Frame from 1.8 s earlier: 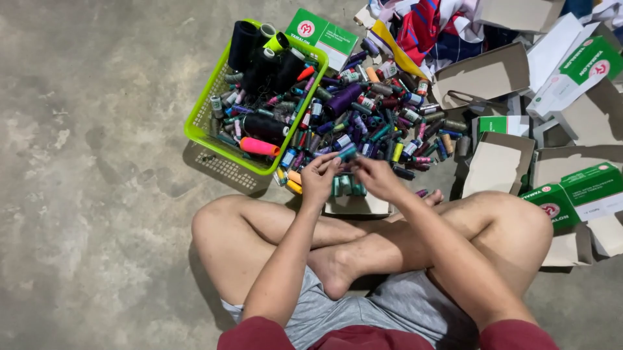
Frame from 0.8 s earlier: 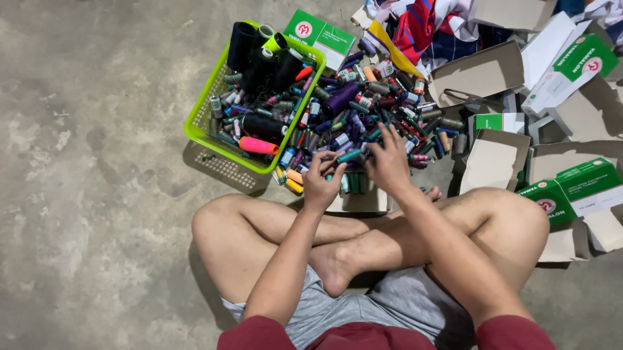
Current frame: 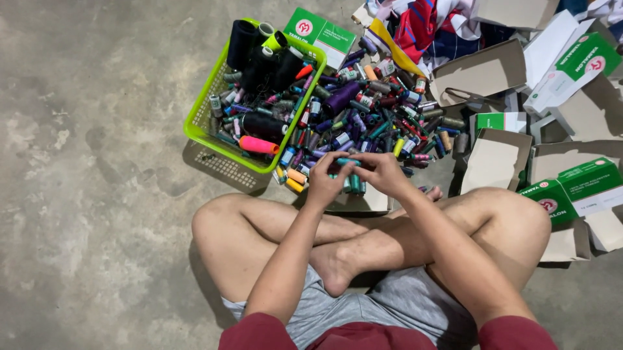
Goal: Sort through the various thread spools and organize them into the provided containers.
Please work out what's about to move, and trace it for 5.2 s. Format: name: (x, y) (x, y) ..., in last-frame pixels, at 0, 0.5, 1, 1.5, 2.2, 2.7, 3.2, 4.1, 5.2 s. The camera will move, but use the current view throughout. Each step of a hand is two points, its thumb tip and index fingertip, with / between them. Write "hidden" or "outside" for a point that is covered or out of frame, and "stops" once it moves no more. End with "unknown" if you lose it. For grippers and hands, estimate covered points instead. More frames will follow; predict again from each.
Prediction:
left hand: (353, 163)/(350, 155) (346, 159)/(346, 155) (338, 156)/(343, 156) (345, 157)/(345, 155) (336, 155)/(344, 157) (328, 150)/(335, 148) (336, 155)/(341, 148) (334, 162)/(334, 143) (340, 157)/(339, 139)

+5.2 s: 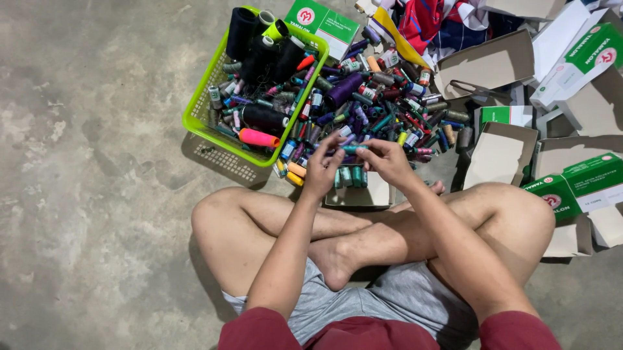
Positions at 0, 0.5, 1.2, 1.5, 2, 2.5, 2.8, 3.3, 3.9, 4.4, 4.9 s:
dark teal thread spool: (354, 149) (372, 159) (373, 171) (373, 178) (372, 179) (367, 176) stops
left hand: (342, 150)/(341, 132) (342, 152)/(342, 162) (341, 159)/(339, 161) (338, 161)/(336, 164) (349, 179)/(344, 179) (351, 177)/(339, 175) (330, 173)/(322, 177) (333, 172)/(326, 176) (297, 159)/(291, 158) (271, 109)/(243, 91) (246, 103)/(243, 102)
right hand: (357, 150)/(354, 148) (378, 154)/(377, 162) (374, 171)/(381, 177) (375, 174)/(380, 173) (379, 180)/(379, 177) (372, 173)/(373, 174) (383, 170)/(383, 173) (378, 157)/(380, 161) (367, 153)/(368, 151) (363, 137)/(363, 143) (367, 138)/(367, 144)

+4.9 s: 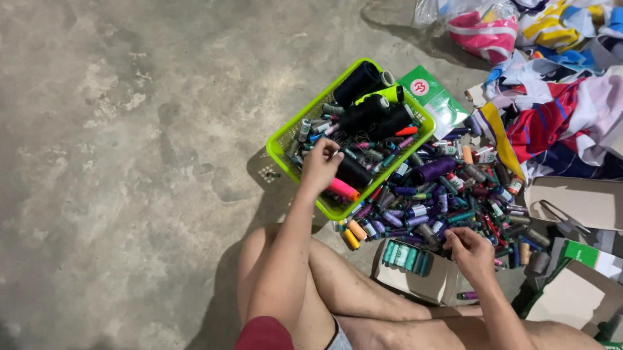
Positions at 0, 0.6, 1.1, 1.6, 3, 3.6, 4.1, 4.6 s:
pale teal thread spool: hidden (352, 154) (352, 154) (352, 154) (360, 149) (431, 277) (441, 269) (456, 266)
large black thread cone: (350, 171) (315, 137) (309, 141) stops
left hand: (341, 154)/(339, 152) (301, 142)/(294, 139) (343, 157)/(340, 158) (348, 161)/(344, 154) (354, 143)/(351, 148) (435, 277)/(432, 274) (439, 287)/(439, 270) (419, 259)/(418, 235)
right hand: (448, 231)/(444, 236) (446, 234)/(443, 233) (445, 233)/(442, 233) (444, 235)/(440, 234) (449, 234)/(445, 233) (453, 298)/(458, 269) (448, 281)/(447, 273) (464, 271)/(451, 269)

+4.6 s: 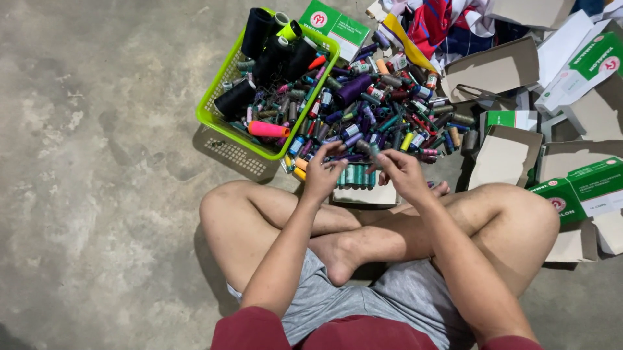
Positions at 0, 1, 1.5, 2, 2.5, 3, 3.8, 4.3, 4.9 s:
pale teal thread spool: (375, 155) (372, 154) (363, 167) (339, 146) (363, 160) (381, 144) (360, 160) (363, 160) (364, 157)
left hand: (347, 161)/(341, 142) (351, 163)/(355, 155) (364, 171)/(365, 157) (330, 152)/(335, 141) (358, 171)/(357, 147) (364, 186)/(363, 159) (357, 166)/(352, 150) (363, 177)/(355, 145) (364, 180)/(357, 145)
right hand: (379, 154)/(371, 158) (373, 160)/(373, 153) (367, 171)/(366, 160) (375, 168)/(370, 150) (368, 167)/(367, 156) (388, 151)/(386, 144) (366, 165)/(366, 159) (369, 167)/(371, 158) (372, 161)/(370, 155)

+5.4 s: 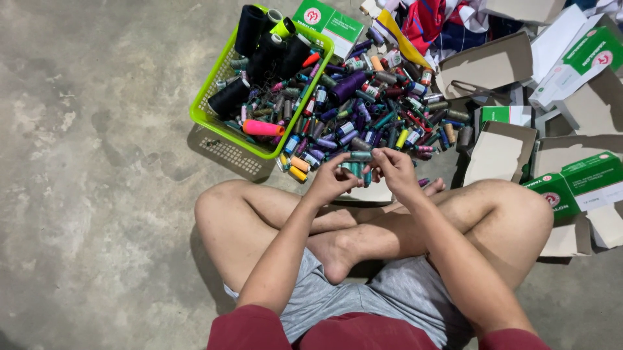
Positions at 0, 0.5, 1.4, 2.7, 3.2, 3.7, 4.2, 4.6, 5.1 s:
pale teal thread spool: (360, 157) (354, 158) (358, 154) (353, 159) (342, 152) stops
left hand: (359, 181)/(359, 153) (358, 165)/(351, 143) (362, 171)/(351, 159) (354, 168)/(352, 153) (346, 159)/(339, 144) (348, 159)/(343, 143) stops
right hand: (375, 150)/(366, 157) (367, 156)/(361, 157) (366, 156)/(362, 147) (361, 165)/(360, 150) (410, 131)/(415, 123) (416, 127)/(424, 117) (412, 113)/(417, 101) (369, 138)/(374, 154) (356, 145)/(372, 166)

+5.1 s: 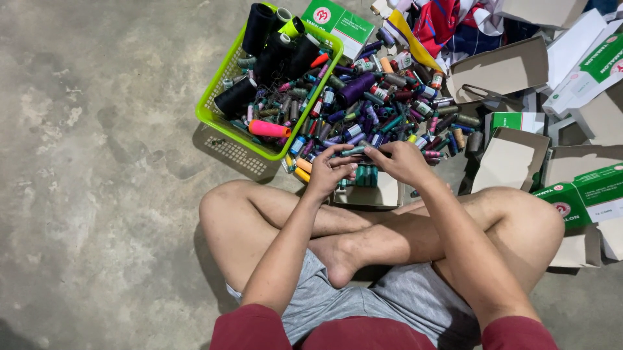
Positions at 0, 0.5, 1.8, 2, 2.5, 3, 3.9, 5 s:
pale teal thread spool: (353, 152) (353, 151) (349, 149) (350, 150) (350, 151) (357, 149) (379, 177) (377, 179)
left hand: (357, 167)/(353, 147) (356, 167)/(353, 148) (356, 167)/(351, 144) (357, 168)/(352, 145) (361, 174)/(359, 148) (361, 171)/(357, 145) (348, 157)/(348, 146) (349, 159)/(336, 131)
right hand: (365, 148)/(381, 170) (365, 151)/(386, 169) (384, 134)/(388, 149) (425, 114)/(432, 106) (359, 151)/(371, 125) (369, 149)/(367, 140) (383, 167)/(390, 167) (402, 130)/(423, 96)

